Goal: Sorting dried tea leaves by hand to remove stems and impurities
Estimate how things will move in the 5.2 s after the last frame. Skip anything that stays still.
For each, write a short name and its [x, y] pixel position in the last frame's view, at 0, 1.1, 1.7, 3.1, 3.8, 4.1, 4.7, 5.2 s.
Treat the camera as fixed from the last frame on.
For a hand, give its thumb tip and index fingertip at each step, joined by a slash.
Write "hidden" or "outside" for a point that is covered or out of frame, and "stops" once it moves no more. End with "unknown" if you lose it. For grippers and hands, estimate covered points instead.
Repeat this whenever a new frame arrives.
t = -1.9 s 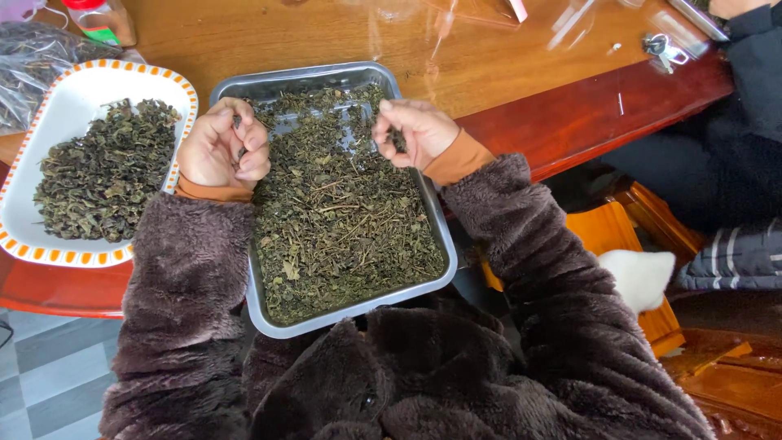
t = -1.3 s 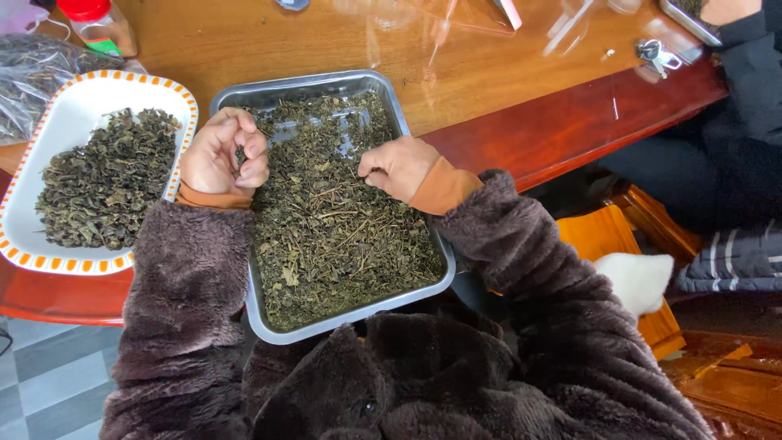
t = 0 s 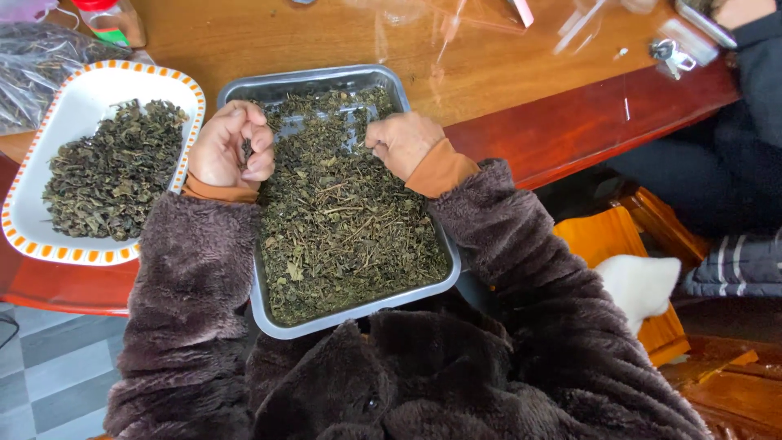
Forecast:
handful of dried tea leaves: [247, 149] [227, 142] [246, 144] [231, 138] [209, 135] stops
small bunch of dried tea leaves: hidden hidden hidden [369, 145] hidden hidden hidden [361, 169]
left hand: [239, 115]/[256, 116] [202, 96]/[230, 104] [241, 96]/[260, 116] [225, 103]/[235, 102] [184, 95]/[202, 100] stops
right hand: [374, 146]/[373, 148] [285, 144]/[283, 146] [335, 137]/[340, 152] [351, 125]/[351, 126] [294, 176]/[289, 192] [304, 161]/[302, 167] [272, 210]/[280, 187] [321, 156]/[320, 165]

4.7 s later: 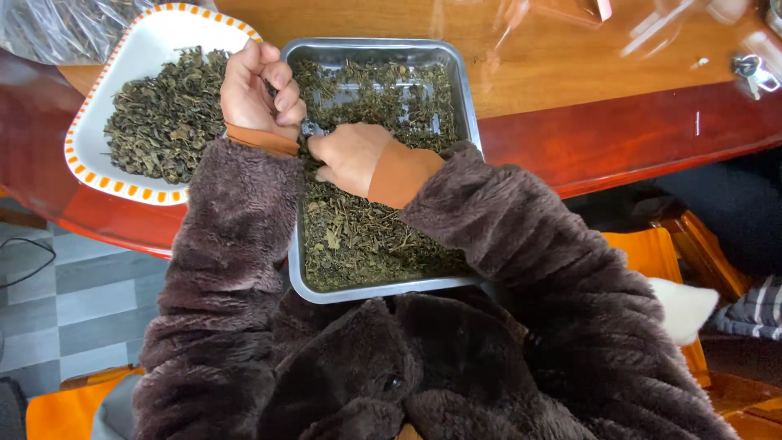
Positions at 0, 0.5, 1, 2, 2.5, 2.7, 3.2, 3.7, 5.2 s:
handful of dried tea leaves: [270, 93] [270, 93] [272, 94] [277, 97] [278, 97] [278, 96] [280, 95] [280, 99] [156, 25]
small bunch of dried tea leaves: hidden [416, 147] [457, 160] hidden hidden hidden hidden hidden hidden
left hand: [253, 46]/[273, 54] [252, 43]/[271, 53] [256, 44]/[276, 56] [270, 49]/[285, 60] [270, 49]/[285, 61] [270, 49]/[287, 62] [273, 46]/[290, 60] [273, 49]/[290, 62] outside
right hand: [319, 177]/[329, 155] [378, 128]/[376, 137] [426, 137]/[423, 155] [416, 162]/[415, 164] [420, 164]/[427, 168] [422, 185]/[420, 168] [371, 125]/[358, 118] [387, 122]/[387, 131] [299, 42]/[255, 36]

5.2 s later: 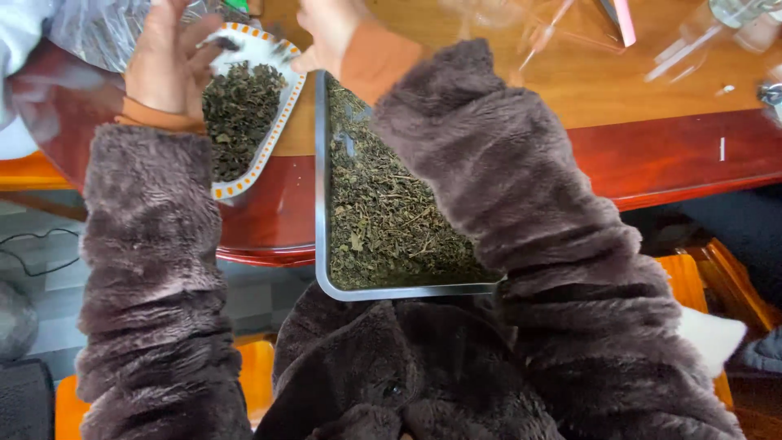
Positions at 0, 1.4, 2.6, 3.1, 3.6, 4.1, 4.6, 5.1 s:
left hand: outside [185, 174]/[153, 132] [407, 179]/[408, 162] [391, 126]/[390, 126] [381, 116]/[377, 118] [365, 112]/[377, 100] [401, 149]/[406, 145] [405, 160]/[411, 152]
right hand: [341, 62]/[302, 55] [473, 136]/[474, 113] [472, 127]/[468, 118] [438, 147]/[440, 151] [403, 139]/[399, 138] [404, 144]/[404, 146] [436, 113]/[438, 122] [438, 115]/[432, 122]

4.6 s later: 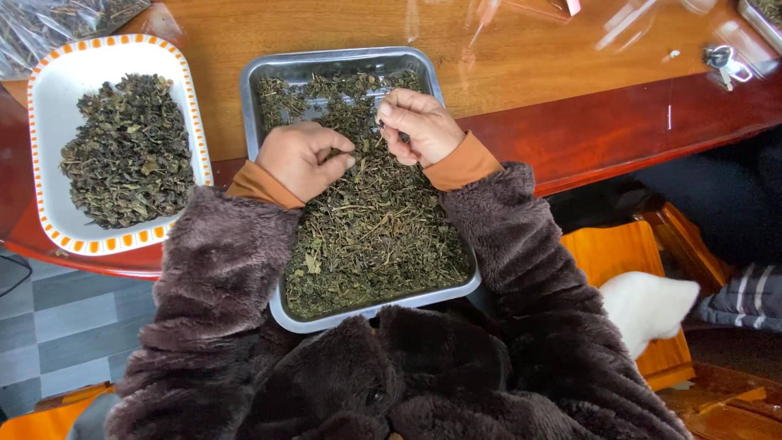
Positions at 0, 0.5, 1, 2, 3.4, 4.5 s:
left hand: [347, 149]/[352, 144] [353, 160]/[360, 150] [335, 140]/[343, 139] [324, 118]/[335, 123] [328, 126]/[337, 126] [343, 192]/[342, 189]
right hand: [380, 106]/[385, 116] [383, 108]/[378, 116] [393, 113]/[395, 113] [379, 119]/[375, 145] [354, 181]/[347, 175] [377, 183]/[367, 174]

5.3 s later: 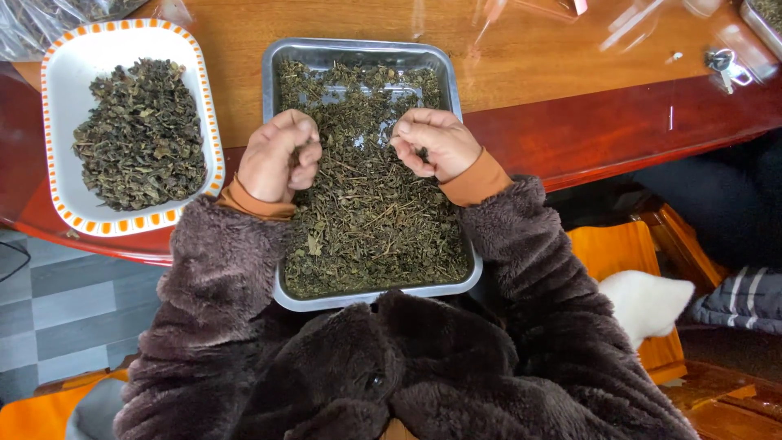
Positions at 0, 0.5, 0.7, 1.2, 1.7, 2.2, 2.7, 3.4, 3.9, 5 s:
small bunch of dried tea leaves: [422, 154] [421, 153] hidden hidden hidden hidden hidden [435, 128] hidden [434, 135]
small bunch of dried tea leaves: [295, 156] [290, 157] [287, 155] [279, 151] hidden hidden hidden hidden hidden hidden
left hand: [309, 124]/[315, 133] [299, 137]/[308, 131] [291, 136]/[299, 123] [285, 128]/[289, 114] [312, 127]/[323, 118] [298, 143]/[294, 148] [330, 113]/[344, 104] [338, 125]/[347, 118] [357, 151]/[365, 140] [345, 115]/[352, 125]
right hand: [401, 126]/[402, 138] [403, 141]/[397, 137] [403, 143]/[395, 137] [342, 190]/[333, 175] [395, 120]/[395, 126] [429, 105]/[427, 103] [407, 122]/[400, 121] [418, 98]/[416, 104] [389, 140]/[380, 132] [413, 100]/[405, 106]

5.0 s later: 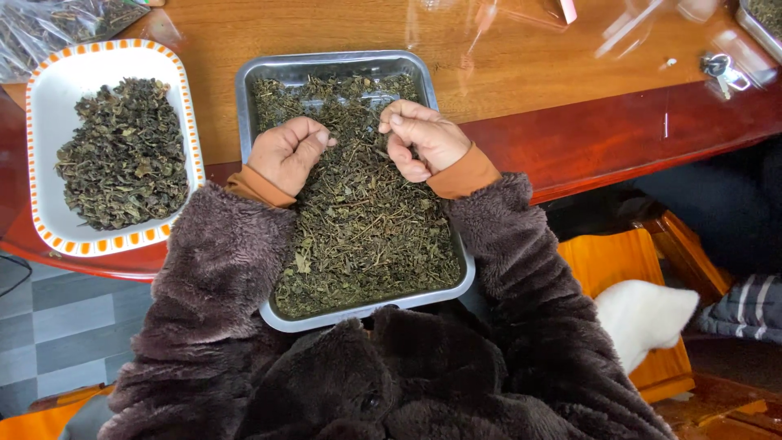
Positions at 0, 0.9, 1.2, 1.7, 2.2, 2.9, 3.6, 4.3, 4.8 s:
left hand: [325, 133]/[333, 142] [306, 131]/[315, 132] [288, 132]/[299, 126] [336, 148]/[339, 143] [339, 137]/[340, 134] [286, 119]/[295, 117] [328, 148]/[334, 142] [307, 152]/[314, 147] [275, 181]/[274, 179]
right hand: [392, 117]/[384, 123] [375, 144]/[366, 141] [395, 124]/[384, 122] [408, 128]/[399, 121] [402, 145]/[397, 145] [347, 130]/[348, 134] [413, 133]/[404, 133] [392, 175]/[388, 172] [396, 166]/[388, 157]

